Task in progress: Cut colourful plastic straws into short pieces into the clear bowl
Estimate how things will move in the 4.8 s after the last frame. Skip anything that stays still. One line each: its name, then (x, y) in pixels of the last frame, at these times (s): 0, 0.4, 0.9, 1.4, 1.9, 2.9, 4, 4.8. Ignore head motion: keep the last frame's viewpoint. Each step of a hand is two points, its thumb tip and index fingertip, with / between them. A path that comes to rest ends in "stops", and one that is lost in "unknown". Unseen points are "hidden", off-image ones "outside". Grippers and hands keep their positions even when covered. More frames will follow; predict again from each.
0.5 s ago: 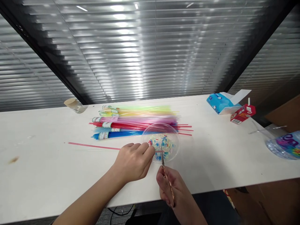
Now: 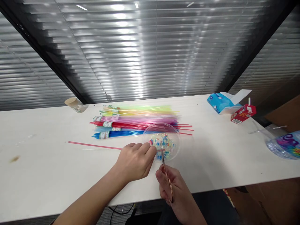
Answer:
rose-gold scissors: (165, 170) (164, 170) (202, 178) (217, 162) (214, 161) (170, 144) (182, 125) (189, 129)
small bunch of red and pale straws: (114, 148) (114, 148) (112, 147) (114, 146) (114, 146) (117, 146) (100, 119) (112, 111)
left hand: (151, 153)/(149, 157) (151, 151)/(149, 157) (151, 146)/(147, 151) (151, 146)/(148, 148) (151, 146)/(147, 149) (150, 146)/(148, 149) (130, 115)/(132, 115) (131, 118)/(138, 121)
right hand: (155, 168)/(161, 184) (152, 169)/(157, 186) (187, 174)/(188, 184) (212, 164)/(210, 162) (213, 167)/(213, 167) (159, 145)/(159, 151) (168, 129)/(168, 133) (174, 131)/(173, 134)

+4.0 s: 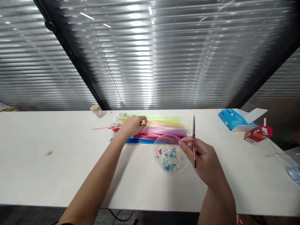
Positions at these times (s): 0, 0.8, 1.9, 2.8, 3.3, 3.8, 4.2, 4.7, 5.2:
rose-gold scissors: (194, 142) (199, 146) (200, 146) (201, 146) (194, 148) (186, 151) (188, 151) (187, 151) (198, 171)
small bunch of red and pale straws: (120, 126) (128, 119) (130, 117) (139, 127) (144, 138) (139, 145) (134, 152) (131, 151) (130, 158)
left hand: (144, 124)/(145, 124) (144, 127)/(150, 130) (141, 128)/(148, 133) (157, 132)/(157, 134) (173, 150)/(163, 156) (173, 151)/(166, 161) (169, 157)/(165, 160) (160, 157)/(164, 159) (165, 154)/(159, 163)
right hand: (181, 144)/(180, 147) (185, 146)/(184, 148) (186, 146)/(184, 149) (187, 147)/(185, 149) (180, 149)/(179, 151) (178, 152)/(178, 156) (178, 151)/(179, 158) (176, 150)/(174, 155) (188, 172)/(182, 165)

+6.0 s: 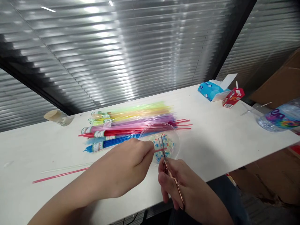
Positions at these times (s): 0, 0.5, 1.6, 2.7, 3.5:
rose-gold scissors: (168, 170) (159, 168) (149, 169) stops
small bunch of red and pale straws: (99, 166) (86, 164) (87, 154) (90, 152) (93, 152)
left hand: (153, 151)/(147, 166) (147, 149)/(137, 163) (144, 151)/(138, 165) (146, 150)/(137, 161) (146, 146)/(138, 159)
right hand: (153, 177)/(161, 184) (149, 167)/(149, 182) (147, 162)/(142, 193) (148, 161)/(138, 180) (150, 162)/(139, 181)

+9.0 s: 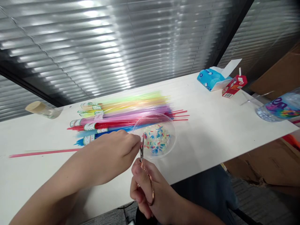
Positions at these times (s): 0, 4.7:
small bunch of red and pale straws: (78, 150) (85, 147)

